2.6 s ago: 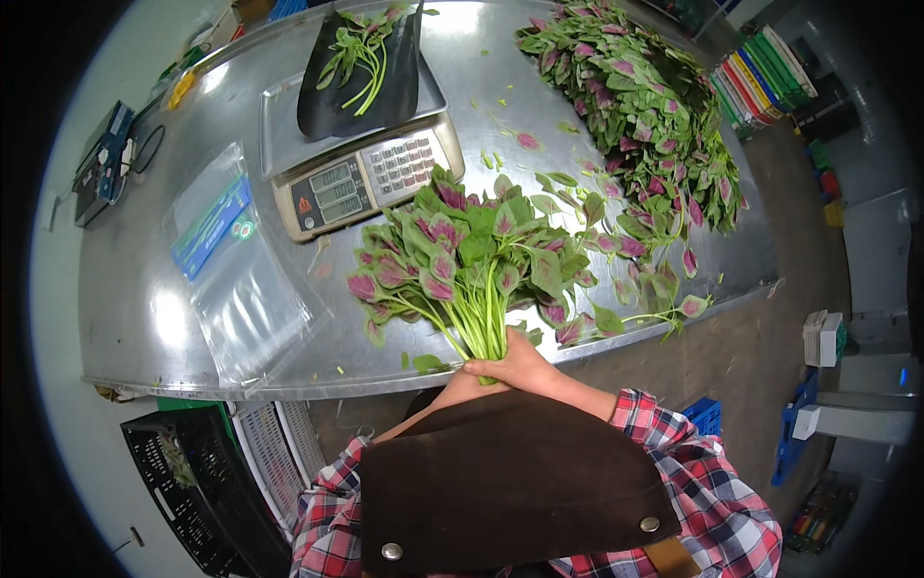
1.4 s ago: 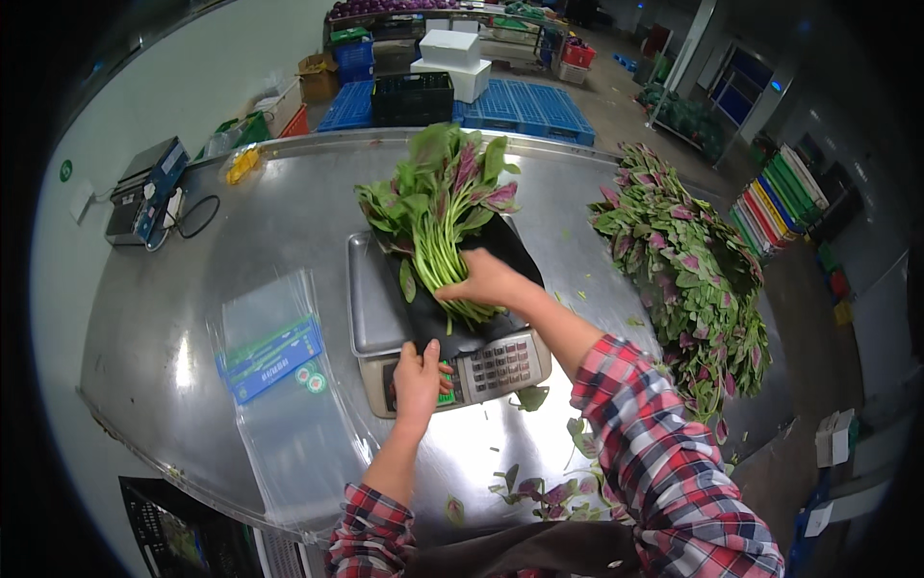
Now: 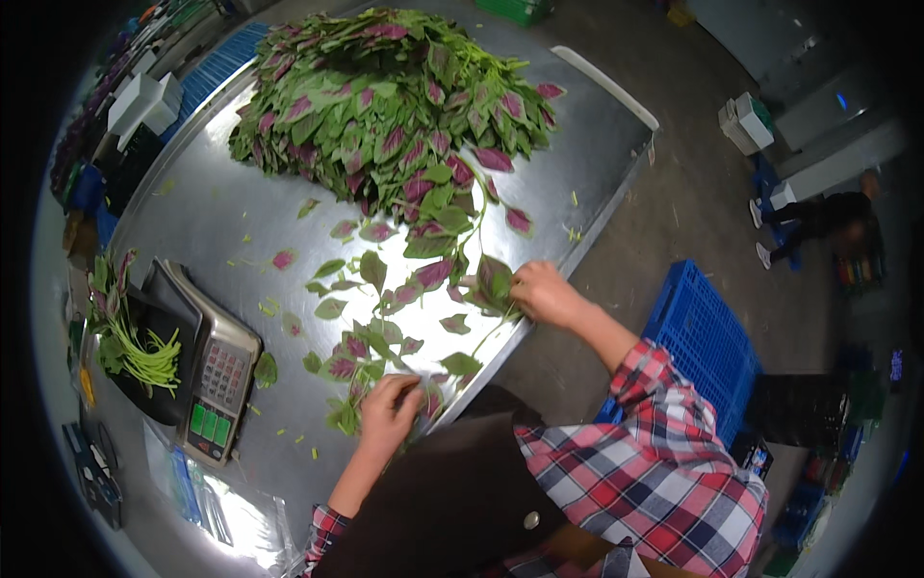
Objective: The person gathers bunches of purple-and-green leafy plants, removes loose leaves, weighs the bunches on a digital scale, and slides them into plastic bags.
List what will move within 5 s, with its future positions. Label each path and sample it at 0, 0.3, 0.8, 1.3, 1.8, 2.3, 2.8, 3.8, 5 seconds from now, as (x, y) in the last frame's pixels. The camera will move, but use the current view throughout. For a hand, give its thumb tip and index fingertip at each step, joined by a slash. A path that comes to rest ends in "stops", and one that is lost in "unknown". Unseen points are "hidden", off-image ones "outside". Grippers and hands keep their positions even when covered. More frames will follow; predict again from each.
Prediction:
bunch of purple-green amaranth: (130, 332) (130, 332) (130, 332) (130, 332) (130, 332) (130, 332) (130, 332) (130, 332) (278, 456)
flexible black plastic sheet: (156, 354) (156, 354) (156, 354) (156, 354) (156, 354) (156, 354) (156, 354) (156, 354) (282, 487)
loose amaranth sprigs: (488, 296) (476, 294) (410, 233) (273, 365) (218, 454) (232, 473) (128, 448) hidden hidden
left hand: (418, 392)/(412, 379) (443, 354)/(448, 352) (349, 344)/(367, 336) (271, 379)/(286, 372) (253, 426)/(266, 430) (273, 460)/(289, 445) (284, 484)/(304, 458) (238, 496)/(247, 479) (248, 491)/(230, 478)
right hand: (519, 307)/(513, 302) (480, 289)/(470, 281) (454, 225)/(447, 219) (342, 388)/(345, 385) (314, 463)/(320, 450) (311, 464)/(325, 476) (142, 401)/(145, 383) (186, 273)/(151, 270) (313, 525)/(297, 516)

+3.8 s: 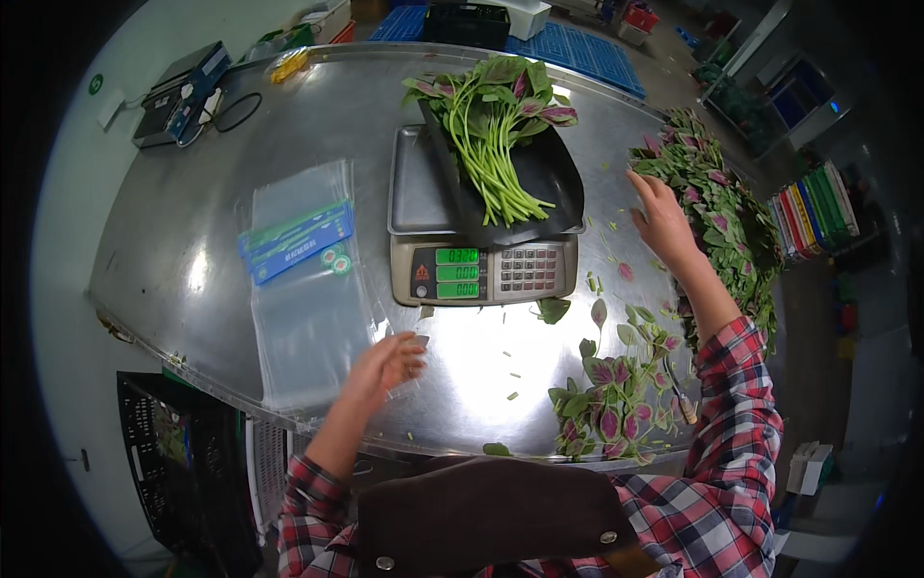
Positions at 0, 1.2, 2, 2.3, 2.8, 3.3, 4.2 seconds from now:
bunch of purple-green amaranth: (488, 137) (503, 368) (494, 358) (508, 401) (508, 411) (513, 449) hidden
flexible black plastic sheet: (513, 176) (458, 385) (446, 358) (466, 428) (454, 434) (443, 446) (481, 437)
left hand: (391, 336)/(412, 335) (402, 344)/(411, 320) (490, 437)/(481, 429) (474, 432)/(474, 415) (464, 432)/(457, 413) (428, 445)/(414, 407) (348, 336)/(341, 330)
right hand: (635, 209)/(628, 171) (446, 439)/(441, 419) (486, 388)/(489, 336) (522, 404)/(509, 410) (462, 396)/(478, 396) (456, 424)/(467, 414) (502, 483)/(530, 457)

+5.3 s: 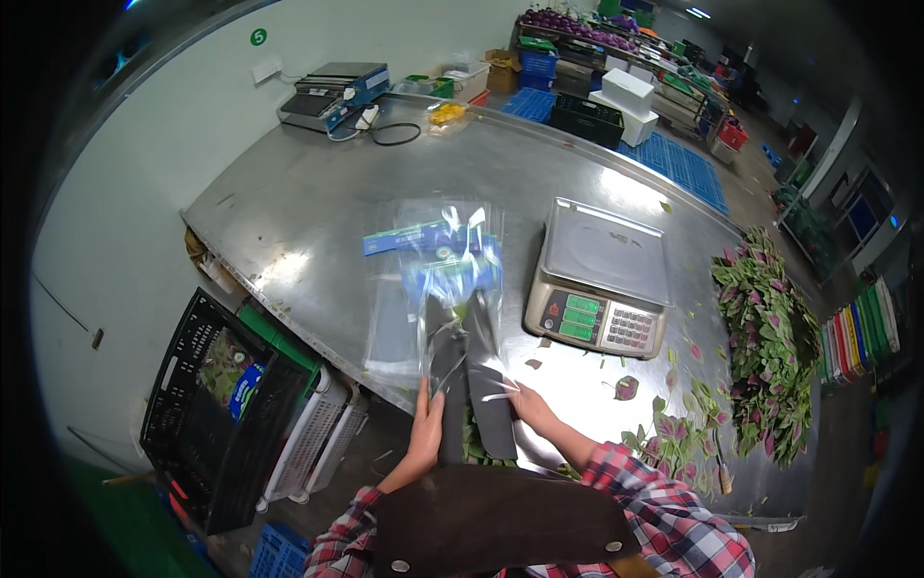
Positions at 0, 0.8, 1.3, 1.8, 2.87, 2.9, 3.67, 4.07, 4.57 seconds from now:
bunch of purple-green amaranth: (474, 412) (539, 315) (538, 308) (525, 354) (486, 259) (465, 262) (429, 376) (421, 387) (426, 384)
flexible black plastic sheet: (469, 383) (551, 302) (536, 338) (615, 141) (617, 250) stops
clear plastic bag with blue label: (462, 325) (555, 306) (537, 345) (530, 329) (486, 229) (463, 241) (437, 410) (430, 421) (428, 416)
left hand: (446, 399)/(429, 379) (433, 309)/(430, 230) (507, 346)/(493, 314) (497, 333)/(487, 290) (318, 191)/(331, 174) (306, 233)/(316, 214) (409, 488)/(420, 490) (401, 489)/(413, 491) (380, 497)/(391, 498)
right hand: (508, 390)/(510, 392) (663, 237)/(679, 272) (597, 268)/(589, 256) (742, 77)/(734, 64) (624, 141)/(622, 133) (616, 188)/(619, 178) (527, 481)/(533, 491) (422, 508)/(422, 500) outside/(624, 577)

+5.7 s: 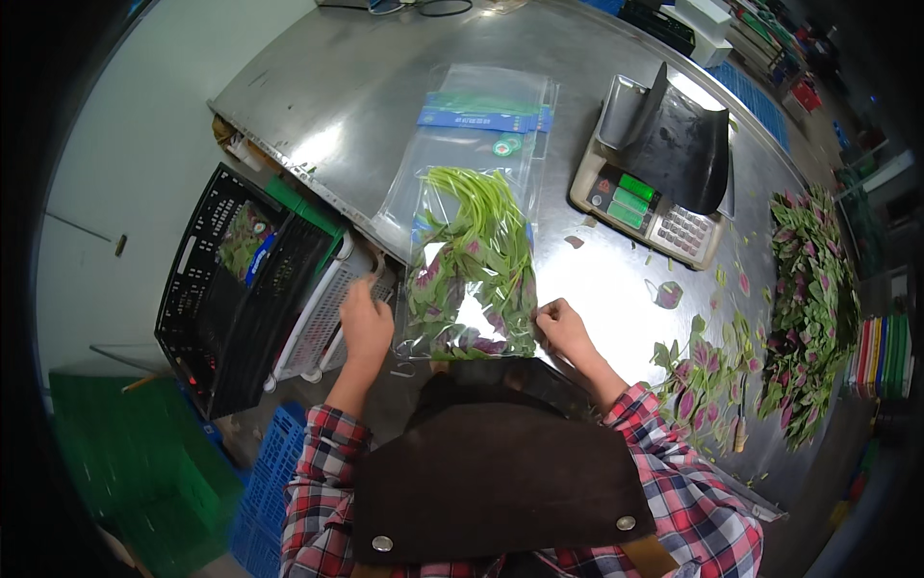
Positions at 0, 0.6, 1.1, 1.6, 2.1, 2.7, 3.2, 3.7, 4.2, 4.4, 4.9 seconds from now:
bunch of purple-green amaranth: (474, 263) (419, 247) (195, 267) hidden hidden hidden hidden hidden hidden hidden hidden
clear plastic bag with blue label: (472, 264) (417, 248) (196, 263) hidden hidden hidden hidden hidden hidden hidden hidden
left hand: (376, 304)/(373, 278) (400, 251)/(366, 200) (175, 279)/(184, 276) (235, 210)/(228, 207) (574, 294)/(576, 276) (731, 362)/(729, 362) (761, 409)/(752, 415) (762, 417)/(756, 422) (769, 424)/(761, 425) (778, 436)/(776, 433) (777, 450)/(772, 449)
right hand: (544, 312)/(543, 317) (482, 175)/(474, 184) (339, 238)/(333, 253) (430, 277)/(428, 283) (657, 372)/(647, 368) (740, 471)/(738, 464) (817, 421)/(818, 417) (818, 382)/(829, 364) (812, 388)/(815, 379) (804, 404)/(805, 404) (805, 422)/(811, 405)

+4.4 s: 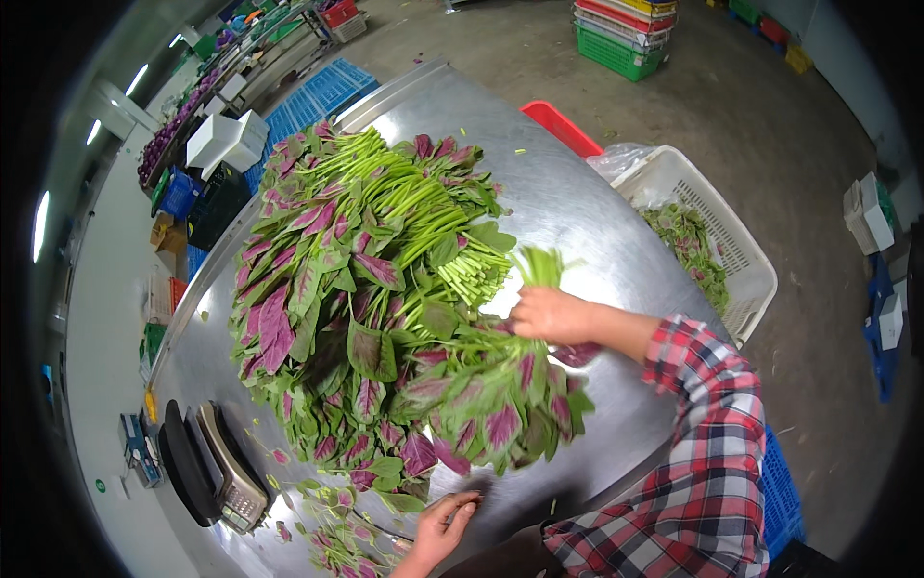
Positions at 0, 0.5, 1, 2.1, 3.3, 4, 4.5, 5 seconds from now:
bunch of purple-green amaranth: (505, 373) (515, 380) (489, 405) (369, 488) (318, 467) (361, 505) (364, 521) (374, 531)
bunch of purple-green amaranth: (354, 214) (354, 214) (354, 214) (334, 217) (337, 222) (329, 215) (242, 455) (355, 515)
left hand: (472, 506)/(474, 497) (505, 508)/(513, 496) (546, 518)/(560, 494) (413, 512)/(422, 511) (363, 490)/(371, 491) (367, 521)/(378, 521) (375, 530)/(384, 510) (407, 546)/(424, 535)
right hand: (531, 329)/(529, 328) (580, 318)/(549, 299) (569, 405)/(569, 386) (384, 192)/(360, 181) (374, 223)/(390, 206) (389, 245)/(386, 218) (349, 499)/(329, 469) (409, 560)/(398, 524)

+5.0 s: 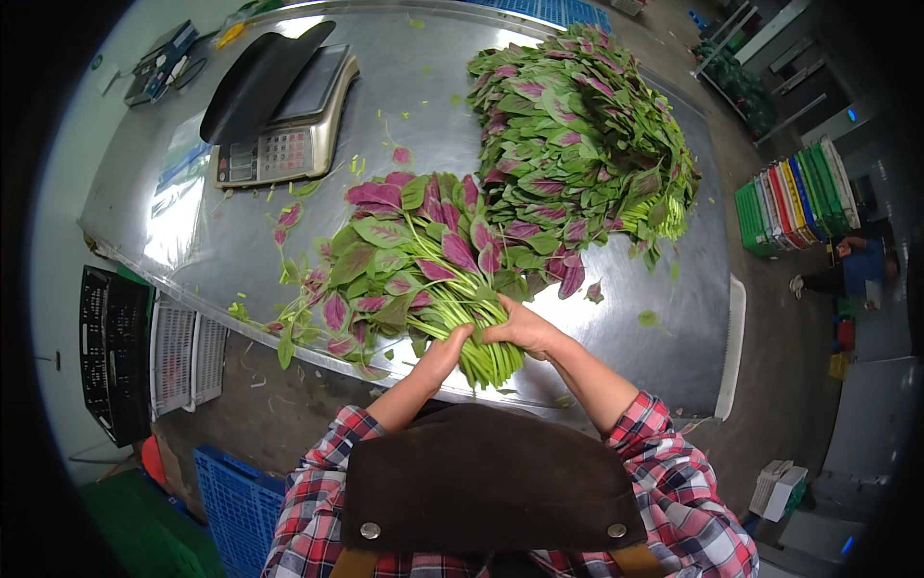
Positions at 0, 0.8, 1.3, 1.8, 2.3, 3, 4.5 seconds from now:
bunch of purple-green amaranth: (397, 296) (383, 314) (424, 295) (532, 311) (528, 303) stops
bunch of purple-green amaranth: (440, 260) (424, 276) (477, 241) (568, 117) (336, 343) (287, 237) (333, 216)
small wooden-handled knife: hidden hidden hidden (456, 340) (442, 313) (426, 279) hidden
left hand: (467, 327)/(475, 333) (429, 349)/(432, 349) (465, 313)/(476, 310) (573, 414)/(562, 382) (390, 377)/(403, 329) (329, 265)/(336, 252) (328, 320)/(333, 238)
right hand: (480, 336)/(480, 301) (437, 362)/(437, 335) (513, 313)/(520, 278) (615, 259)/(623, 215) (397, 323)/(379, 303) (423, 301)/(433, 292) (293, 219)/(304, 193)

